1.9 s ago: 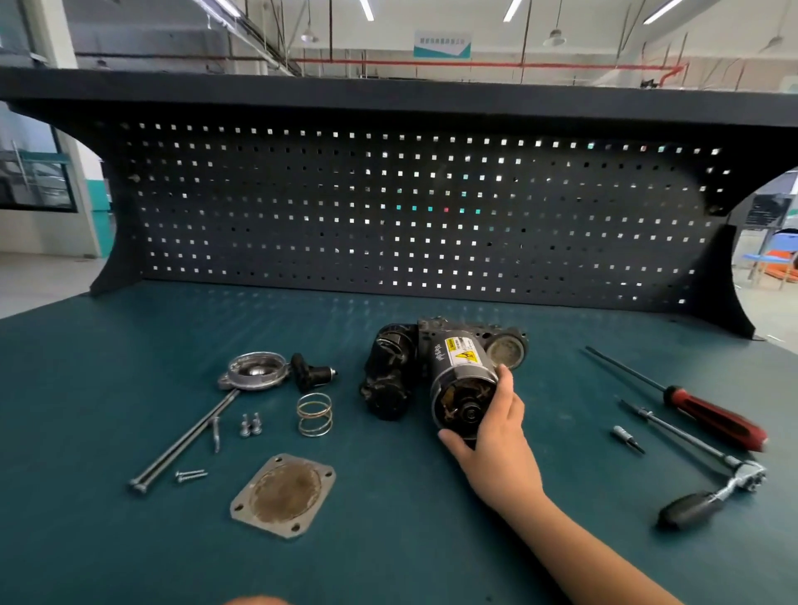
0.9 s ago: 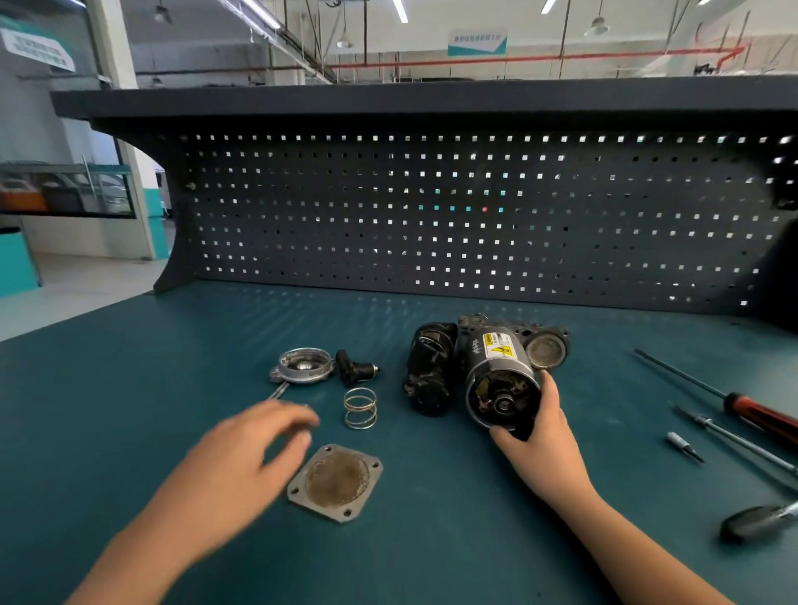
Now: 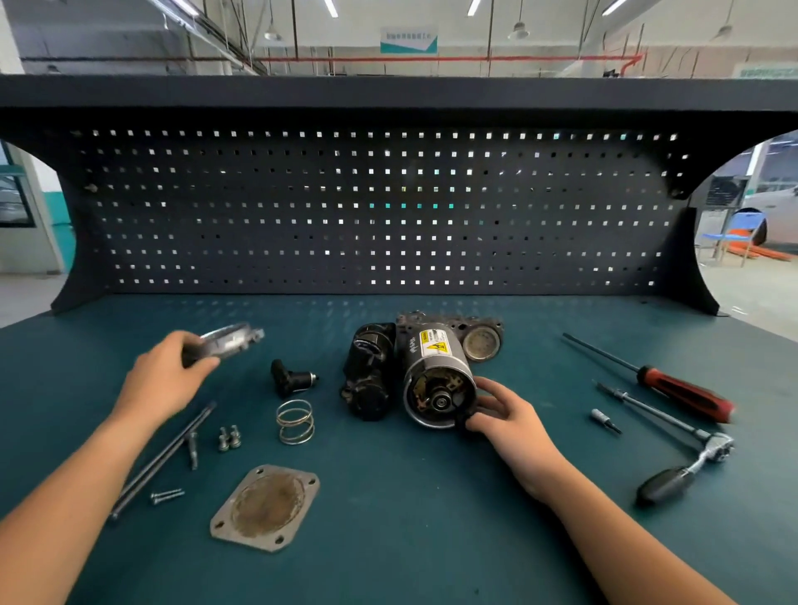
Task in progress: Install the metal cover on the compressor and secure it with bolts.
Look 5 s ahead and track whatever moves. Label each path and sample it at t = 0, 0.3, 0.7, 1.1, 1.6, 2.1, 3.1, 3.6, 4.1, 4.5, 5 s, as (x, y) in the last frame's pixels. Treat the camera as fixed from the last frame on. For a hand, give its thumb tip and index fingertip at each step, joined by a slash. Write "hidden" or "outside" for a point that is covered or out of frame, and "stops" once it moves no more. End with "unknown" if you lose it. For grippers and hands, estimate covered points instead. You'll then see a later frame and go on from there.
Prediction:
round gray metal cover: (224, 343) (264, 309) (424, 391) (439, 417) (432, 402) (429, 394) (430, 391) (429, 413) (428, 378) (432, 390) (402, 386)
left hand: (212, 358)/(198, 346) (234, 312)/(236, 305) (391, 397)/(399, 396) (427, 400)/(429, 399) (400, 410)/(395, 397) (433, 433)/(440, 434) (417, 409)/(415, 414) (404, 417)/(394, 414) (411, 407)/(423, 414) (388, 398)/(398, 408) (383, 403)/(386, 382)
right hand: (465, 425)/(462, 377) (467, 399)/(491, 356) (427, 408)/(423, 389) (447, 418)/(462, 397) (453, 398)/(463, 385) (430, 392)/(430, 341) (431, 428)/(431, 429) (457, 404)/(463, 404) (445, 398)/(436, 400) (431, 422)/(444, 420) (425, 420)/(452, 338)

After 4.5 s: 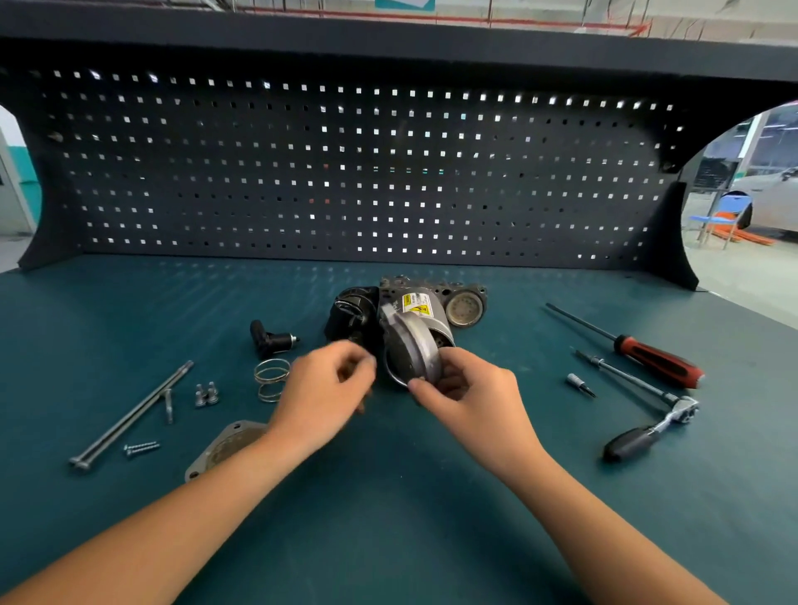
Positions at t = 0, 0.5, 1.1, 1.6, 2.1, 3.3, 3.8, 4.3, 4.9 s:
round gray metal cover: (411, 348) (381, 344) (409, 370) (429, 362) (436, 353) (431, 361) (423, 358) stops
left hand: (368, 357)/(377, 367) (362, 361)/(365, 340) (395, 382)/(394, 333) (398, 362)/(399, 344) (389, 344)/(390, 299) (396, 367)/(397, 398) (400, 364)/(384, 404) (406, 377)/(386, 396) (404, 373)/(383, 389)
right hand: (409, 380)/(422, 378) (403, 377)/(432, 296) (420, 387)/(452, 401) (434, 377)/(460, 397) (439, 381)/(452, 390) (423, 387)/(426, 404) (412, 371)/(437, 423) (429, 357)/(464, 389) (416, 377)/(439, 306)

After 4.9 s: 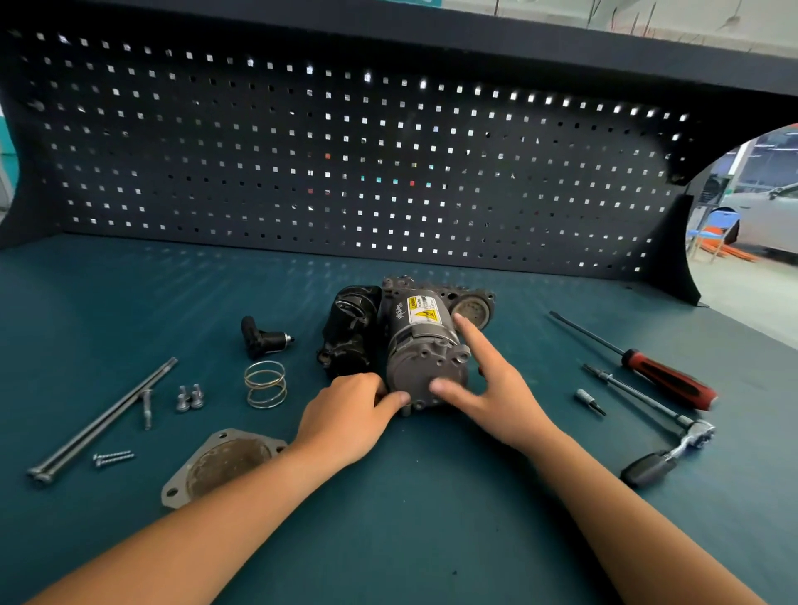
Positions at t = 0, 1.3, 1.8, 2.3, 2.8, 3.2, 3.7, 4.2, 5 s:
left hand: (407, 382)/(383, 397) (414, 368)/(402, 321) (405, 348)/(396, 314) (414, 395)/(394, 313) (411, 381)/(395, 312) (413, 376)/(395, 311) (411, 364)/(392, 309) (412, 364)/(393, 307) (401, 346)/(392, 308)
right hand: (421, 388)/(448, 312) (416, 376)/(440, 308) (416, 362)/(438, 308) (418, 399)/(444, 307) (421, 381)/(441, 307) (420, 384)/(440, 309) (423, 371)/(444, 308) (412, 386)/(442, 308) (413, 384)/(446, 309)

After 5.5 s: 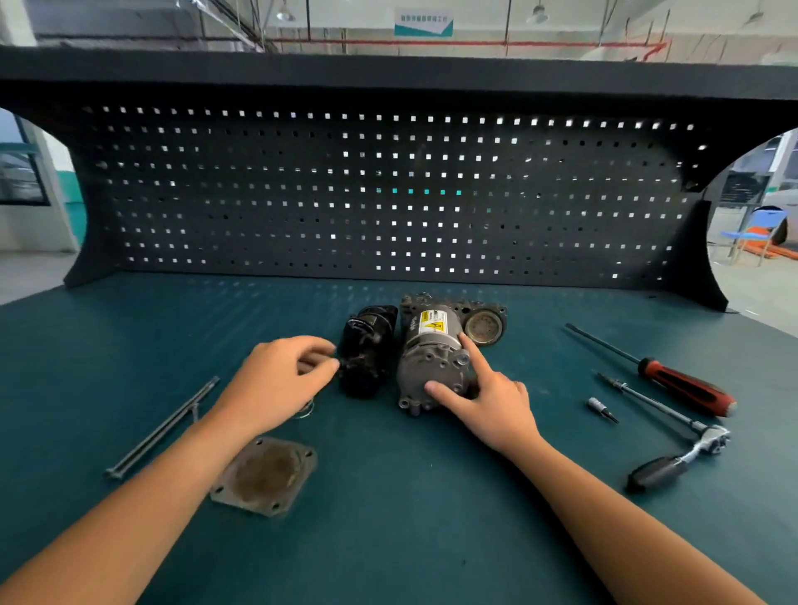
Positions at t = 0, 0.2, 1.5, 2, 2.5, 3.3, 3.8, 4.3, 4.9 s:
long steel bolt: (162, 425) (162, 425) hidden hidden (444, 456) (455, 423) (453, 426) (456, 423) (450, 420)
left hand: (332, 360)/(336, 348) (141, 405)/(152, 396) unknown
right hand: (427, 379)/(460, 326) (427, 377)/(460, 325) (420, 377)/(459, 328) (426, 372)/(459, 328) (424, 373)/(467, 342) (421, 374)/(460, 347) stops

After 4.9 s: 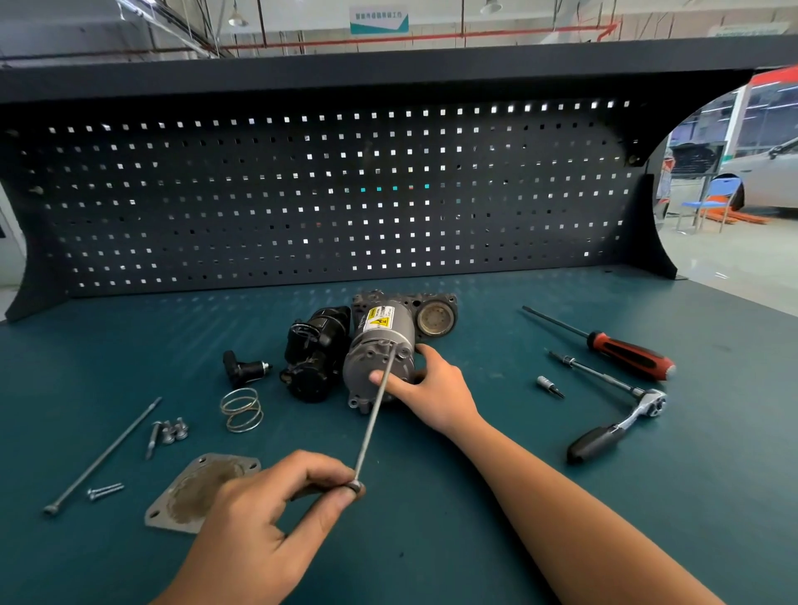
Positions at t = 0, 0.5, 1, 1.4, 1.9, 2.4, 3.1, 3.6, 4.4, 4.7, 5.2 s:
long steel bolt: (375, 415) (379, 416) (385, 422) (382, 425) (394, 379) (406, 334) (402, 327) stops
left hand: (355, 498)/(361, 470) (359, 495)/(364, 473) (360, 507)/(364, 483) (362, 510)/(363, 483) (380, 428)/(381, 437) (403, 367)/(405, 365) (403, 357)/(403, 356) (402, 353)/(404, 353) (400, 356)/(404, 353) (400, 354)/(403, 353) (400, 351)/(402, 328)
right hand: (368, 372)/(411, 342) (368, 372)/(412, 340) (369, 373)/(413, 340) (368, 372)/(413, 338) (366, 372)/(409, 342) (384, 376)/(412, 337) (381, 375)/(409, 322) (378, 373)/(404, 315) stops

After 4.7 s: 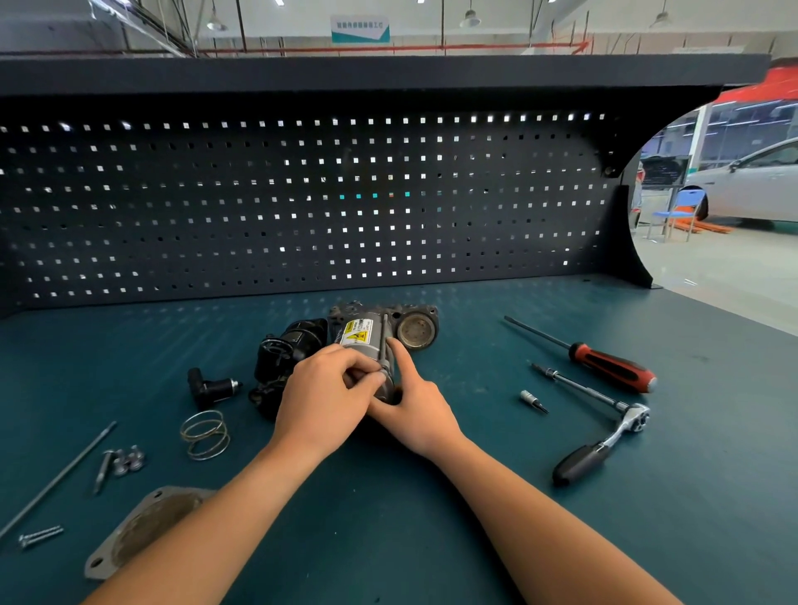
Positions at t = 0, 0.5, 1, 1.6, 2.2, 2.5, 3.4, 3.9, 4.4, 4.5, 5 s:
ratchet wrench with extension bar: (618, 430) (618, 430) (618, 430) (618, 430) (618, 430) (611, 437) (476, 432) (453, 473) (516, 479) stops
left hand: (378, 371)/(381, 371) (378, 368)/(380, 344) (382, 365)/(382, 343) (379, 368)/(378, 334) (371, 381)/(361, 324) (329, 381)/(328, 352) (340, 393)/(316, 348) (338, 394)/(320, 354) (336, 404)/(324, 371) (332, 409)/(324, 380) (325, 395)/(323, 384)
right hand: (354, 390)/(386, 332) (357, 391)/(385, 328) (359, 388)/(381, 329) (345, 407)/(392, 332) (623, 360)/(632, 353) (603, 414)/(610, 425) (478, 384)/(471, 397) (448, 413)/(448, 433) (506, 418)/(518, 425) (485, 401)/(501, 385) (348, 414)/(398, 365)

